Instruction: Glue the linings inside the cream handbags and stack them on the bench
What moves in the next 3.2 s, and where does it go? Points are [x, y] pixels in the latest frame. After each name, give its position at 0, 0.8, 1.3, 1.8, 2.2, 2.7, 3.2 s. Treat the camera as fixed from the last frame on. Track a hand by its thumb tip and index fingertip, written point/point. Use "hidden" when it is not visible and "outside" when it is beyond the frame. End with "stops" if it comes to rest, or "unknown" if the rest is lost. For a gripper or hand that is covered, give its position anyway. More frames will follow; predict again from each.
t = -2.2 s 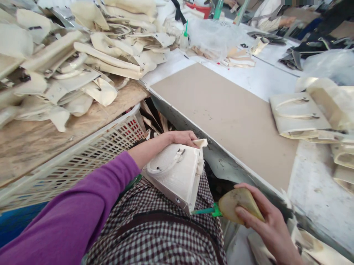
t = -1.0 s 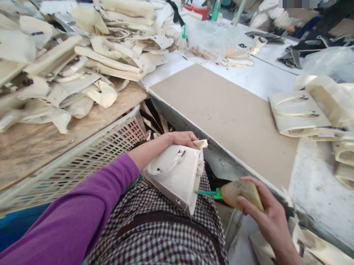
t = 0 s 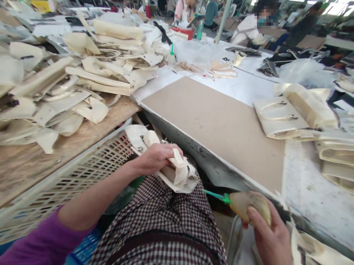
glue bottle with green nozzle: [234, 206] [233, 195] [227, 196] [226, 194] [230, 192] [230, 197] [225, 209]
cream handbag with handles: [161, 160] [158, 161] [155, 168] [154, 174] [154, 176] [153, 179] [152, 181]
left hand: [173, 159]/[181, 163] [171, 161]/[176, 163] [167, 171]/[175, 172] [162, 180]/[172, 180] [161, 180]/[171, 181] [161, 183]/[171, 185] [163, 186]/[172, 188]

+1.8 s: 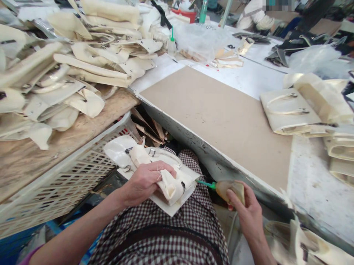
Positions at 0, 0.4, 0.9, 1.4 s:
glue bottle with green nozzle: [229, 191] [233, 190] [233, 194] [228, 207]
left hand: [163, 178]/[173, 179] [162, 178]/[172, 180] [162, 182]/[172, 184] [163, 185]/[173, 187]
right hand: [228, 190]/[234, 183] [232, 188]/[238, 183] [234, 191]/[237, 186] [229, 202]/[227, 197]

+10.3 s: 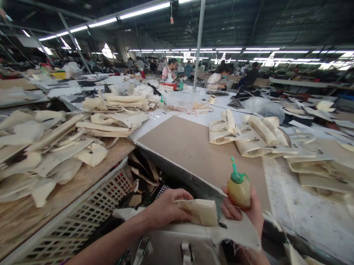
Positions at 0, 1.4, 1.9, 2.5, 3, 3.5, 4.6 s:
glue bottle with green nozzle: [239, 191] hidden [238, 224] [229, 214] [229, 229] [229, 231] [237, 232]
cream handbag with handles: [185, 236] [166, 225] [165, 230] [164, 228] [166, 231] stops
left hand: [192, 221]/[193, 208] [182, 188]/[180, 190] [180, 189]/[178, 192] [181, 189]/[179, 191] [182, 191]/[181, 193] stops

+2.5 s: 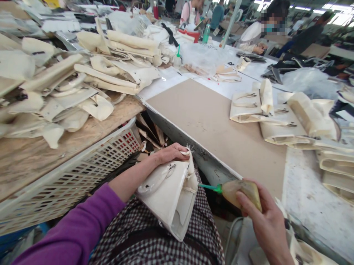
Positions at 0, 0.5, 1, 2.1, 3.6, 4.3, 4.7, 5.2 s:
glue bottle with green nozzle: [240, 194] [239, 209] [238, 211] [245, 212] [234, 197] [228, 191] [222, 189] [223, 193]
cream handbag with handles: [169, 191] [170, 193] [171, 192] [171, 194] [159, 166] stops
left hand: [190, 161]/[187, 161] [191, 163]/[189, 164] [192, 163]/[189, 164] [193, 164]/[190, 165] [173, 168]/[179, 170] [168, 168]/[172, 172] [171, 171]/[174, 174] [170, 173]/[173, 175]
right hand: [239, 192]/[244, 183] [237, 205]/[238, 192] [237, 207]/[238, 193] [244, 211]/[247, 197] [235, 196]/[241, 190] [226, 188]/[232, 183] [220, 186]/[224, 181] [222, 192]/[228, 186]

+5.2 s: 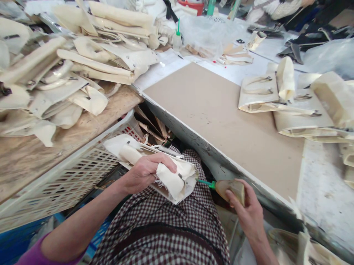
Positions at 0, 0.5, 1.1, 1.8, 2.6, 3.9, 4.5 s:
glue bottle with green nozzle: [229, 191] [228, 193] [225, 200] [222, 218] [227, 211] [227, 209] [232, 206]
cream handbag with handles: [154, 167] [153, 168] [153, 173] [154, 180] stops
left hand: [170, 175]/[174, 177] [170, 176]/[174, 179] [169, 188]/[173, 188] [166, 200]/[172, 199] [168, 198]/[173, 196] [169, 199]/[174, 198] [167, 195]/[173, 194]
right hand: [228, 191]/[235, 183] [228, 190]/[233, 184] [226, 197]/[229, 192] [224, 212]/[223, 205] [228, 207]/[228, 201] [229, 206]/[230, 199] [233, 205]/[235, 199]

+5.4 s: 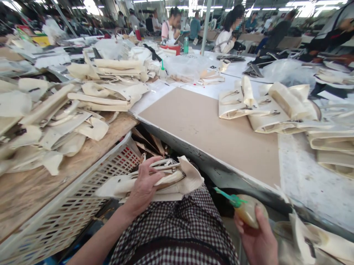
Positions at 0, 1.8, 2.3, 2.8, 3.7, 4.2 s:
glue bottle with green nozzle: [249, 210] hidden hidden [252, 182] [235, 195] [234, 211]
cream handbag with handles: [155, 182] hidden hidden [160, 199] [170, 196] [170, 196]

